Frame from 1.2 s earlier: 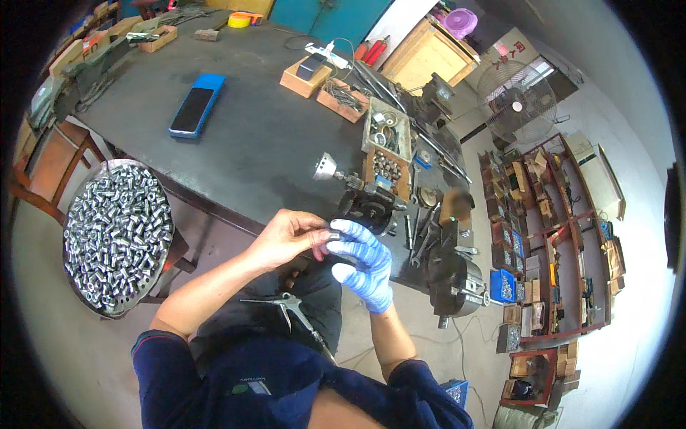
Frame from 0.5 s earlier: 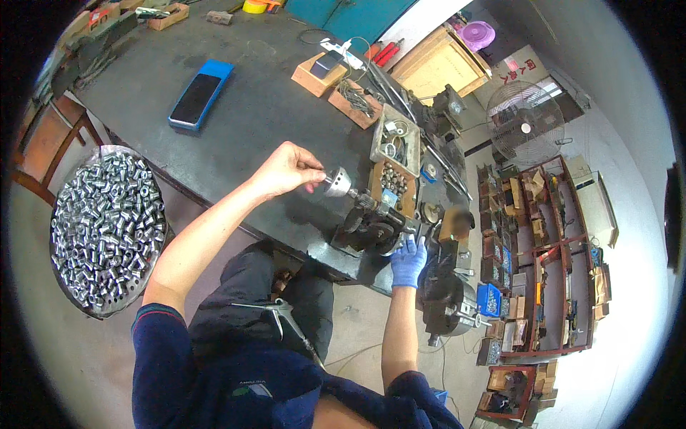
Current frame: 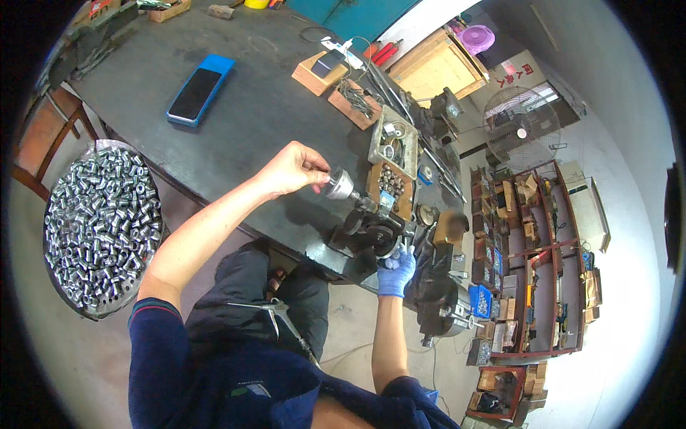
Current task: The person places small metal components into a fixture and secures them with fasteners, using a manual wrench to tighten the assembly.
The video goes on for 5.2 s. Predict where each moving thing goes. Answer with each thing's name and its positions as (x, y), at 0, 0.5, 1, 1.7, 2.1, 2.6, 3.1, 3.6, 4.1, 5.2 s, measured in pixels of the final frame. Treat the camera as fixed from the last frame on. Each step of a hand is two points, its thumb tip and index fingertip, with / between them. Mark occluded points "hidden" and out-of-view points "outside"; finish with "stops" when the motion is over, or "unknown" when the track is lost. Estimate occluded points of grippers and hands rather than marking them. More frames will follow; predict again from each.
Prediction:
left hand: (328, 178)/(329, 176) (330, 175)/(329, 175) (330, 173)/(329, 177) (331, 179)/(330, 178) (332, 175)/(330, 180) (335, 166)/(320, 187) (335, 166)/(323, 182) (326, 154)/(317, 180) (338, 168)/(327, 184) (325, 165)/(316, 183)
right hand: (409, 247)/(403, 245) (408, 232)/(398, 225) (408, 239)/(400, 233) (451, 222)/(441, 222) (412, 212)/(404, 214) (401, 236)/(395, 226) (408, 222)/(400, 224) (407, 240)/(402, 243) (410, 242)/(405, 245) (399, 231)/(394, 233)

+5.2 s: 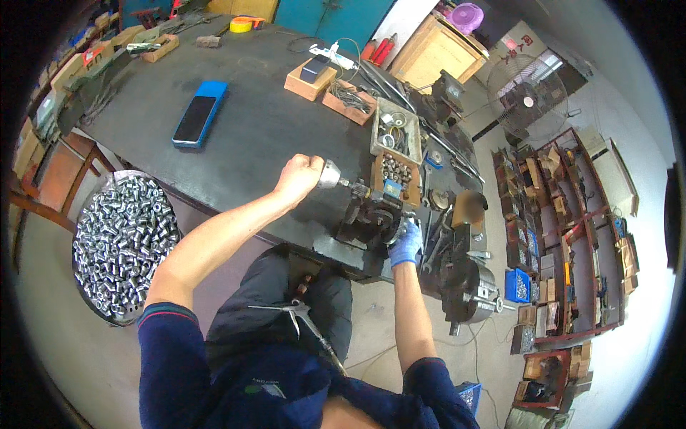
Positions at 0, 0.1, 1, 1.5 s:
small metal fitting: hidden hidden (310, 167) (282, 255)
left hand: (318, 161)/(313, 180) (318, 159)/(313, 178) (308, 153)/(300, 174) (273, 226)/(280, 243)
right hand: (411, 217)/(406, 220) (411, 214)/(407, 215) (427, 235)/(422, 238) (292, 313)/(294, 282)

